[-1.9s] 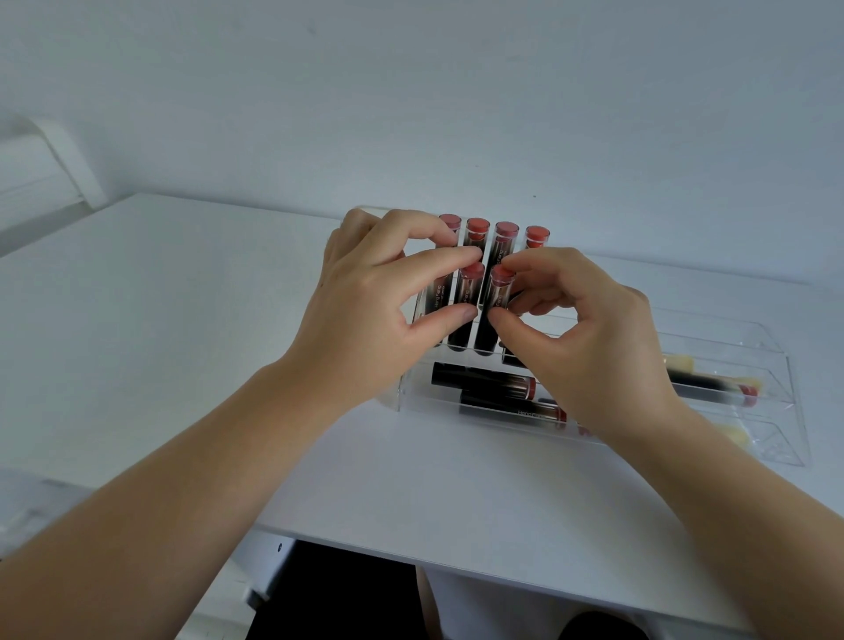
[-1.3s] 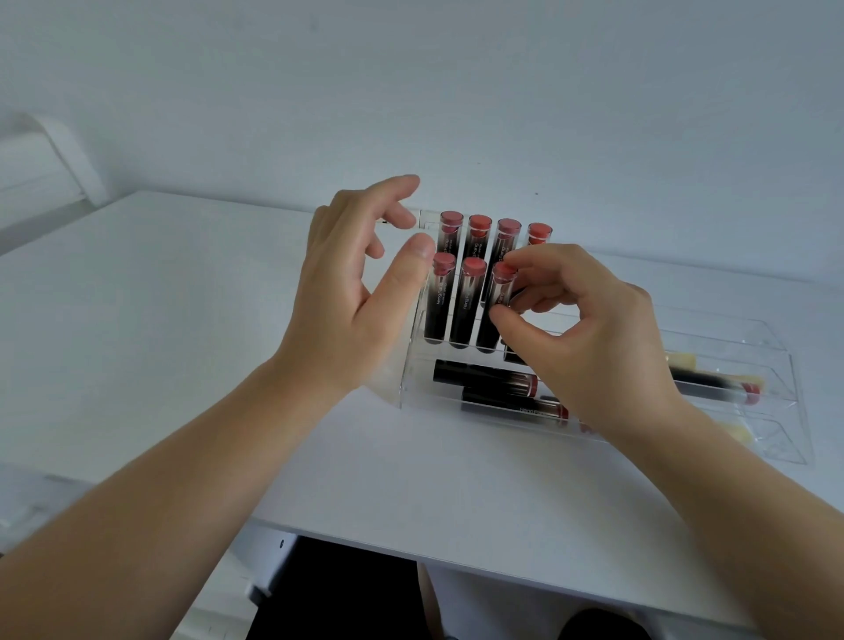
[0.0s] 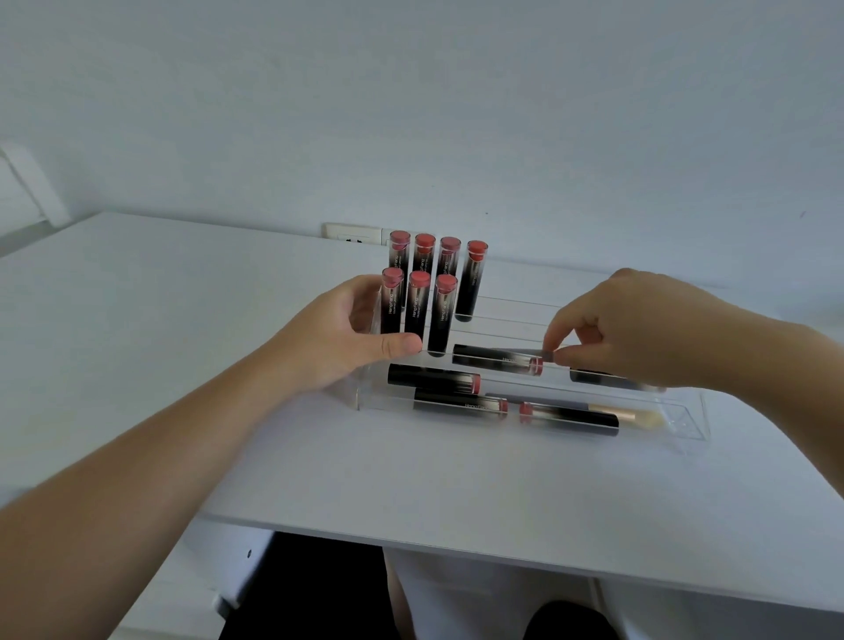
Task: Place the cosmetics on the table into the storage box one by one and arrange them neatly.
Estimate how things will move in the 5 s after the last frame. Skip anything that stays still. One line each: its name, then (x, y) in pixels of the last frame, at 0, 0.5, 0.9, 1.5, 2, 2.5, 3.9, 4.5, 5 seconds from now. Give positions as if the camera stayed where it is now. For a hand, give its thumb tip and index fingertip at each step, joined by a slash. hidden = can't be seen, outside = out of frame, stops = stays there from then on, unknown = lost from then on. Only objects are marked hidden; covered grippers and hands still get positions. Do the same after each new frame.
black lipstick with red top: (497, 359) (497, 359) (497, 358) (499, 358) (503, 360) (515, 359) (491, 329) (471, 323) (469, 320)
left hand: (424, 343)/(411, 290) (429, 342)/(412, 286) (427, 341)/(412, 288) (426, 333)/(413, 286) (464, 374)/(424, 358) (530, 398)/(502, 367) (428, 309)/(444, 273) (439, 306)/(450, 275) (442, 306)/(454, 275)
right hand: (540, 353)/(545, 364) (558, 342)/(574, 352) (518, 353)/(539, 364) (506, 330)/(557, 374) (512, 331)/(564, 364) (525, 331)/(573, 367) (493, 325)/(488, 294) (473, 318)/(474, 286) (474, 314)/(474, 281)

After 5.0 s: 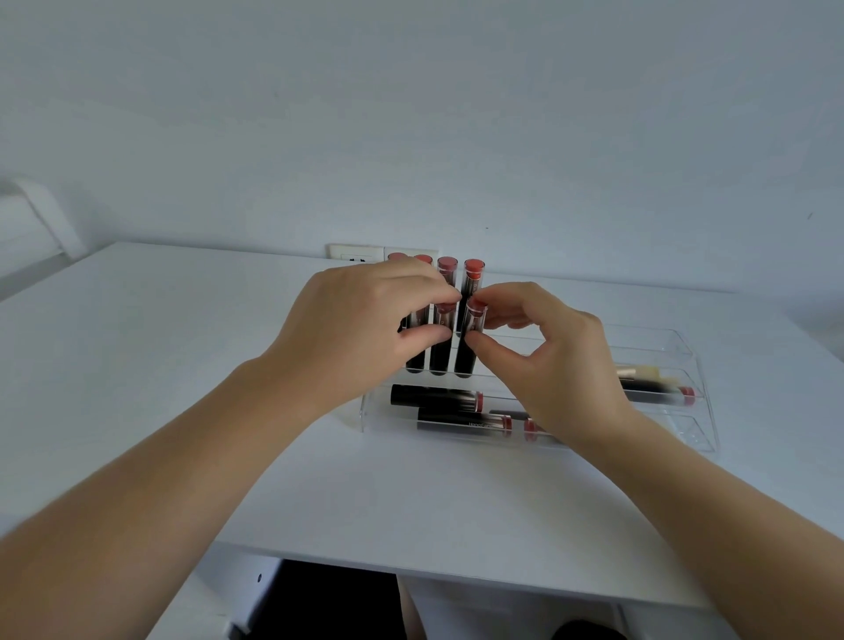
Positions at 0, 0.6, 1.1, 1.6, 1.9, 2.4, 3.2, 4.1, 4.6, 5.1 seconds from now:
black lipstick with red top: (437, 399) (437, 399) (437, 399) (437, 399) (437, 399) (454, 401) hidden (397, 376) (403, 383) (393, 381)
black lipstick with red top: (651, 392) (651, 392) (651, 392) (651, 392) (651, 392) (651, 392) (666, 402) (676, 379) (702, 345) (601, 343)
left hand: (441, 326)/(452, 295) (440, 328)/(450, 295) (442, 327)/(449, 292) (413, 311)/(406, 277) (427, 386)/(423, 369) (428, 405)/(432, 395) (385, 386)/(490, 387) (401, 377)/(401, 339) (415, 384)/(410, 344) (399, 386)/(398, 342)
right hand: (474, 333)/(472, 301) (471, 334)/(470, 301) (471, 336)/(471, 303) (471, 337)/(473, 301) (489, 337)/(491, 292) (649, 373)/(638, 373) (620, 369)/(570, 381) (637, 378)/(609, 368) (655, 323)/(651, 301) (599, 334)/(583, 346)

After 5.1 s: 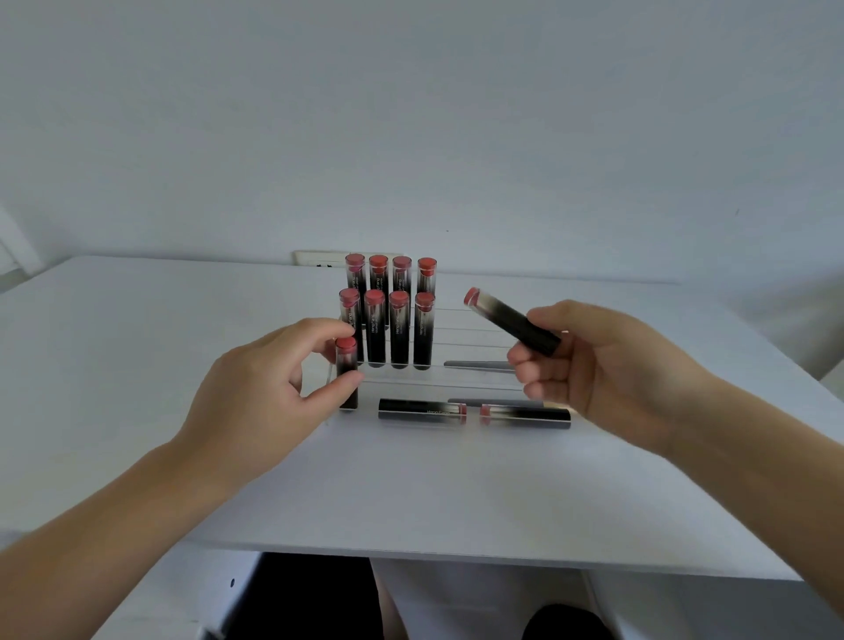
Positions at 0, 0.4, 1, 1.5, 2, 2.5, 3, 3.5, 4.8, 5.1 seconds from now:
black lipstick with red top: (512, 322) (483, 356) (472, 349) (438, 369) (399, 363) (378, 365) (364, 379) stops
right hand: (534, 321)/(523, 333) (483, 385)/(459, 366) (484, 316)/(450, 329) (449, 343)/(449, 318) (418, 347)/(416, 320) (398, 350)/(391, 327) (381, 363)/(372, 341) (383, 359)/(374, 341) (374, 368)/(368, 339) (374, 368)/(369, 342)

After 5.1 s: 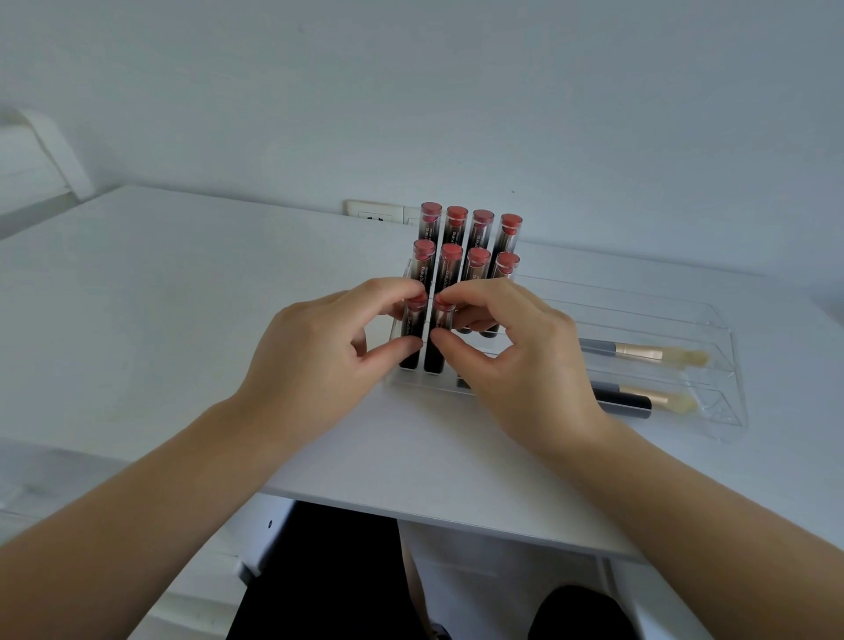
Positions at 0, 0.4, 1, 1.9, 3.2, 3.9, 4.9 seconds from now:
black lipstick with red top: (464, 383) (464, 383) (464, 383) (464, 383) (464, 383) (523, 384) (522, 365)
left hand: (415, 344)/(423, 287) (419, 348)/(427, 288) (421, 349)/(427, 287) (419, 341)/(404, 281) (517, 423)/(509, 343) (521, 419)/(510, 342) (505, 403)/(489, 367)
right hand: (443, 330)/(441, 300) (440, 332)/(440, 297) (441, 331)/(443, 299) (483, 317)/(481, 295) (568, 382)/(578, 393) (551, 374)/(580, 399) (566, 340)/(564, 375)

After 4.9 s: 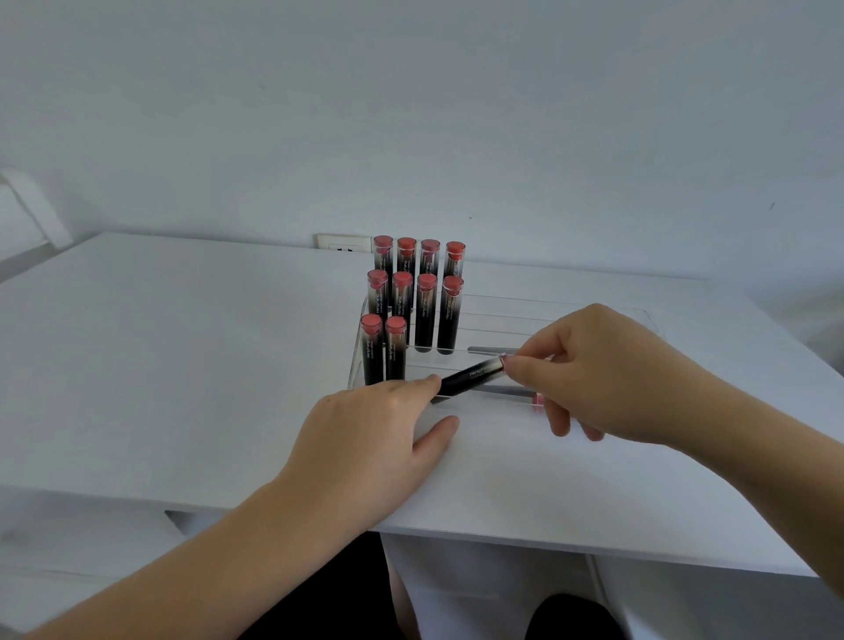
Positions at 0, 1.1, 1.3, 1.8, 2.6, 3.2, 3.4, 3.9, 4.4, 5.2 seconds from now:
black lipstick with red top: (471, 377) (434, 360) (432, 361) (426, 360) stops
black lipstick with red top: (541, 401) (541, 401) (541, 401) (541, 401) (541, 401) (541, 401) (541, 401) (541, 401) (580, 409) (615, 403)
left hand: (456, 413)/(447, 381) (369, 390)/(335, 379) (380, 403)/(347, 387) (378, 407)/(345, 395) (378, 405)/(346, 394) (378, 406)/(345, 395) (377, 406)/(344, 397) (376, 405)/(344, 396) (377, 406)/(357, 380) (378, 404)/(359, 378)
right hand: (508, 352)/(510, 384) (436, 344)/(437, 337) (432, 357)/(429, 333) (427, 358)/(423, 325) (422, 358)/(420, 322) (422, 359)/(421, 320) (438, 350)/(436, 315) (560, 379)/(523, 386) (558, 393)/(501, 387) (588, 407)/(560, 391)

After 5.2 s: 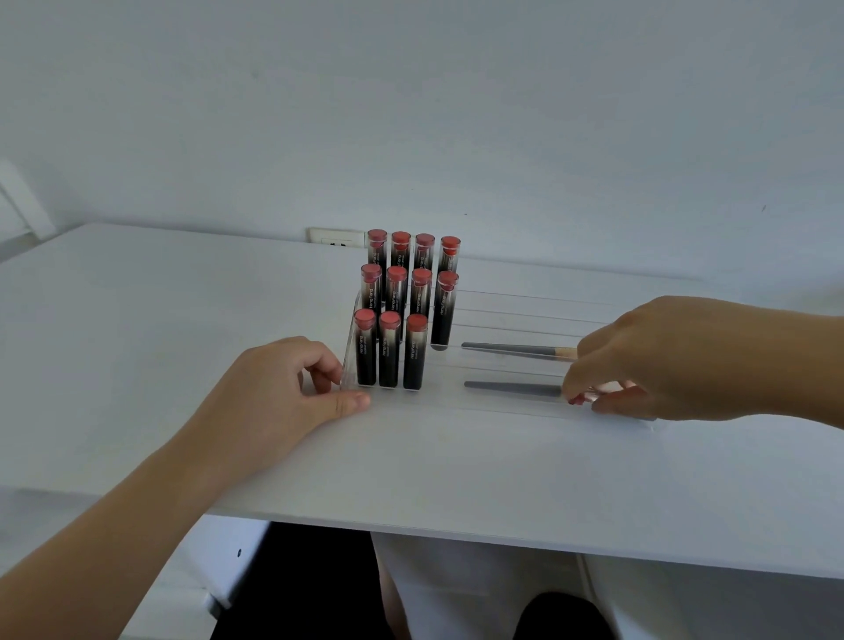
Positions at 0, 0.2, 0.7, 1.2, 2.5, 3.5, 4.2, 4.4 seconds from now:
black lipstick with red top: (609, 402) (627, 398) (589, 319) (478, 341) (439, 358) (427, 357) stops
left hand: (370, 401)/(351, 374) (369, 401)/(341, 388) (366, 400)/(338, 394) stops
right hand: (582, 406)/(553, 390) (588, 395)/(581, 381) (588, 292)/(587, 270) (485, 321)/(485, 306) (460, 340)/(449, 331) (454, 337)/(450, 332) stops

